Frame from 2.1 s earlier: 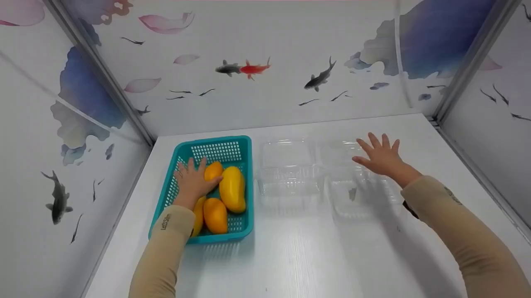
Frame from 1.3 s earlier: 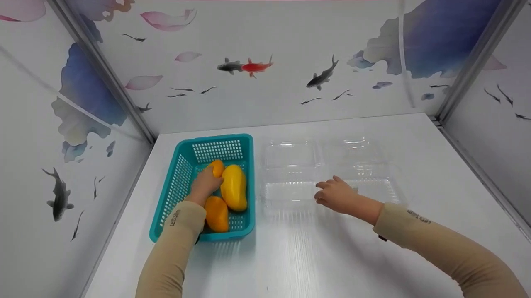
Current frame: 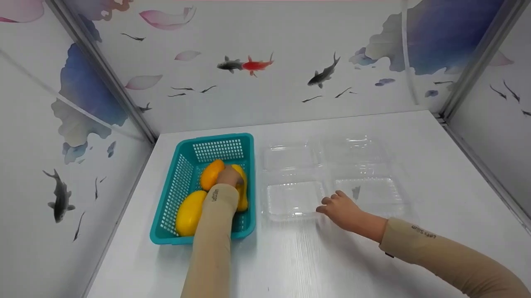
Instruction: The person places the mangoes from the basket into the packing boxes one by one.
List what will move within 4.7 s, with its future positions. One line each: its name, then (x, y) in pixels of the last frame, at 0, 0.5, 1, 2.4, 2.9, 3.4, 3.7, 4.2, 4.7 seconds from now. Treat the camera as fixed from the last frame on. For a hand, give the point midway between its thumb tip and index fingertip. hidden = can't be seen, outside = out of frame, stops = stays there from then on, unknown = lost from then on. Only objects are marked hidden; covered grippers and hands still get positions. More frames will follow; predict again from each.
large yellow mango: (239, 187) (240, 186) (240, 185) (232, 156) (282, 170) (293, 191) stops
left hand: (240, 176) (242, 176) (239, 172) (235, 145) (289, 159) (298, 185) (296, 185) stops

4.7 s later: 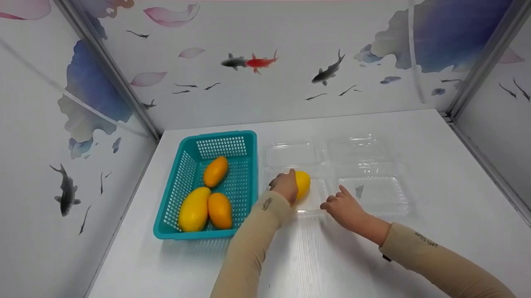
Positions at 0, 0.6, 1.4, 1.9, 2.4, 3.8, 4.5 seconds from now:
small orange mango: (220, 211) (220, 211) (220, 211) (220, 211) hidden hidden (227, 186)
left hand: (295, 183) (294, 182) (257, 144) (223, 178) unknown

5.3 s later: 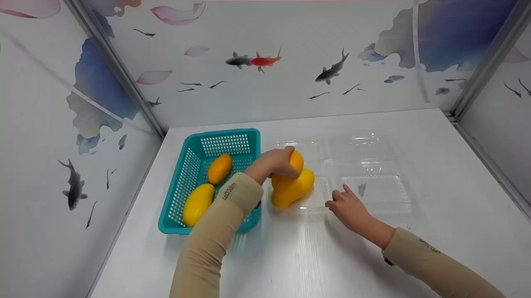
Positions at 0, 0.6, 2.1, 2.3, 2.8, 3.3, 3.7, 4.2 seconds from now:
small orange mango: (288, 170) (314, 183) (321, 192) (322, 193) (318, 195) stops
left hand: (299, 164) (324, 177) (325, 193) (324, 192) (299, 188) (289, 198) stops
right hand: (333, 207) (335, 207) (333, 206) (333, 206) (334, 206) (336, 207) (333, 202) (334, 148)

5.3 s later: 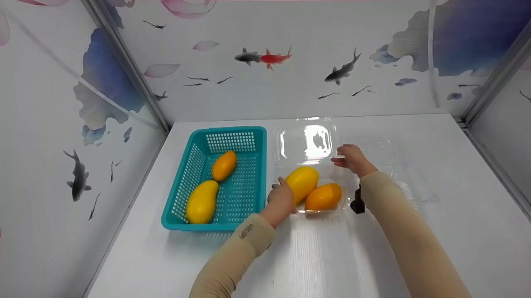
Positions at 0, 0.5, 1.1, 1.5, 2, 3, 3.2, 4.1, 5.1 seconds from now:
clear plastic clamshell box: (308, 170) (309, 170) (312, 180) (312, 186) stops
left hand: (292, 195) (292, 195) (287, 196) (289, 209) (288, 218) (280, 204) stops
right hand: (344, 148) (351, 136) (355, 153) (353, 175) (353, 189) (354, 201) (352, 203) stops

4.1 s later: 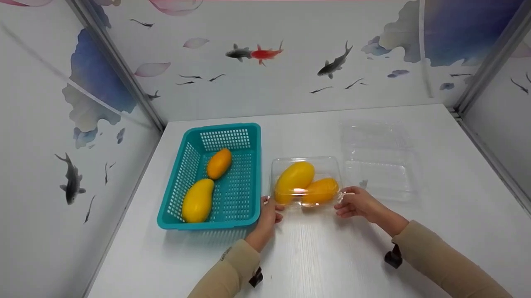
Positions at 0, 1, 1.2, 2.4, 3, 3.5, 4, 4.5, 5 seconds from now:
large yellow mango: (295, 181) (295, 181) (295, 181) (286, 152) (284, 142) stops
small orange mango: (320, 192) (320, 192) (320, 192) (305, 160) (304, 149) stops
clear plastic clamshell box: (307, 182) (306, 182) (305, 182) (297, 151) (295, 141) stops
left hand: (277, 199) (278, 201) (278, 202) (297, 214) (299, 212) (297, 212) stops
right hand: (344, 196) (346, 197) (345, 192) (311, 164) (309, 150) (345, 132) unknown

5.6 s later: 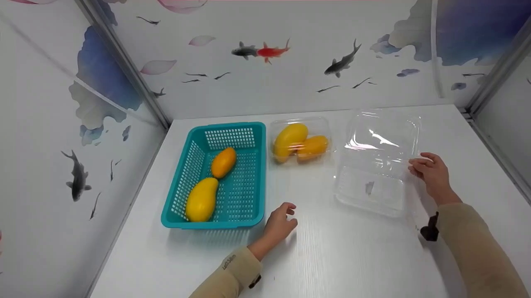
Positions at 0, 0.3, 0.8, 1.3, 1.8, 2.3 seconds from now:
clear plastic clamshell box: (377, 161) (370, 162) (354, 164) (328, 169) (315, 172) (308, 172)
left hand: (300, 214) (302, 214) (302, 209) (306, 211) (316, 224) (312, 222)
right hand: (418, 159) (413, 158) (392, 158) (365, 162) (352, 163) (342, 165)

